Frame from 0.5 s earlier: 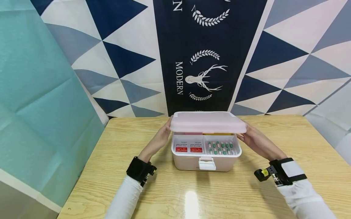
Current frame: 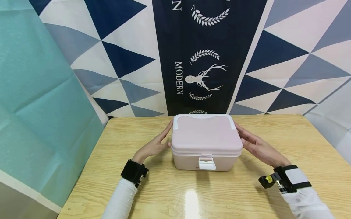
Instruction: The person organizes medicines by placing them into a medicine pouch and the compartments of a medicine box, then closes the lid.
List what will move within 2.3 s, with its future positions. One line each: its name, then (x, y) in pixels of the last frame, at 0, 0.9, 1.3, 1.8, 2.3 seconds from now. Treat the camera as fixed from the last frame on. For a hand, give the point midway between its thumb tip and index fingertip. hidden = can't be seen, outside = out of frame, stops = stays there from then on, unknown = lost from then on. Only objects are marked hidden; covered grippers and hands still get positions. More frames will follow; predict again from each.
left hand: (177, 131) (184, 143) (198, 155) (206, 158) unknown
right hand: (244, 133) (244, 144) (229, 157) (222, 160) unknown

